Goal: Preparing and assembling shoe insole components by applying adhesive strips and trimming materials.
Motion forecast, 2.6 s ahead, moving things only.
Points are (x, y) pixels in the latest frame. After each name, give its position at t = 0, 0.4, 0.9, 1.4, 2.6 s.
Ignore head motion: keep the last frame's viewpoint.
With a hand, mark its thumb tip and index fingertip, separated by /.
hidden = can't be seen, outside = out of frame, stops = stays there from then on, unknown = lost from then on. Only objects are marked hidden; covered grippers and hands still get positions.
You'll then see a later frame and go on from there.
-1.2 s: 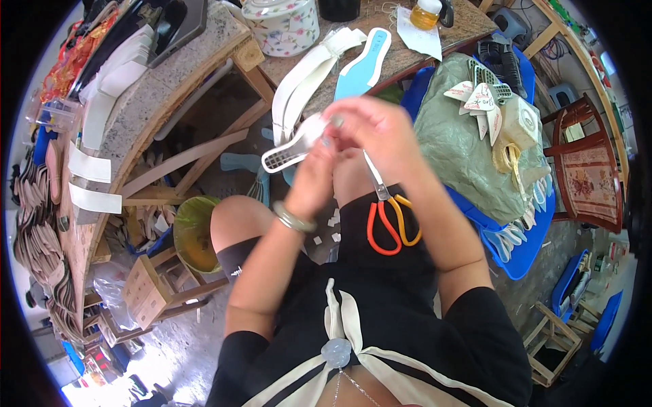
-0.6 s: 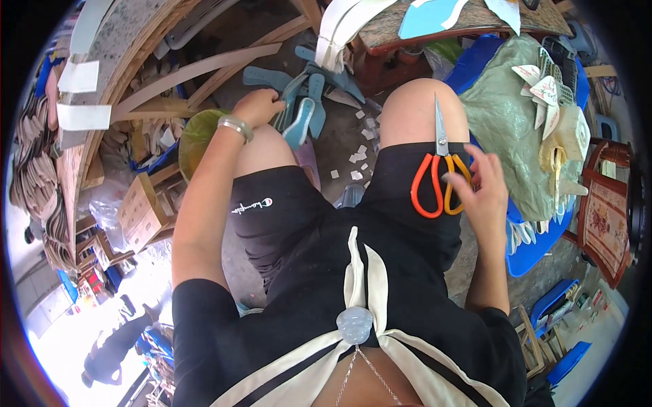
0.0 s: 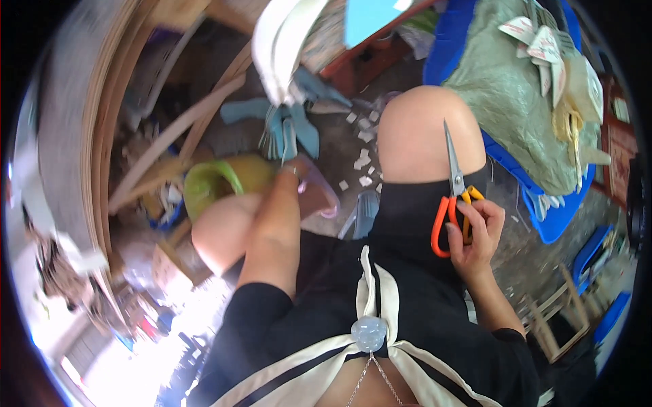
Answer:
white and light blue insole with dark shank: (289, 142) (287, 150) (283, 164) (277, 187) outside
scissors with orange and yellow handles: (456, 196) (464, 206) (459, 194) (449, 188) (422, 178)
left hand: (305, 167)/(300, 163) (311, 176)/(307, 169) (297, 154)/(294, 155) (264, 172)/(278, 163) (273, 198)/(274, 177)
right hand: (453, 223)/(462, 205) (452, 234)/(466, 217) (446, 226)/(460, 211) (450, 214)/(460, 198) outside

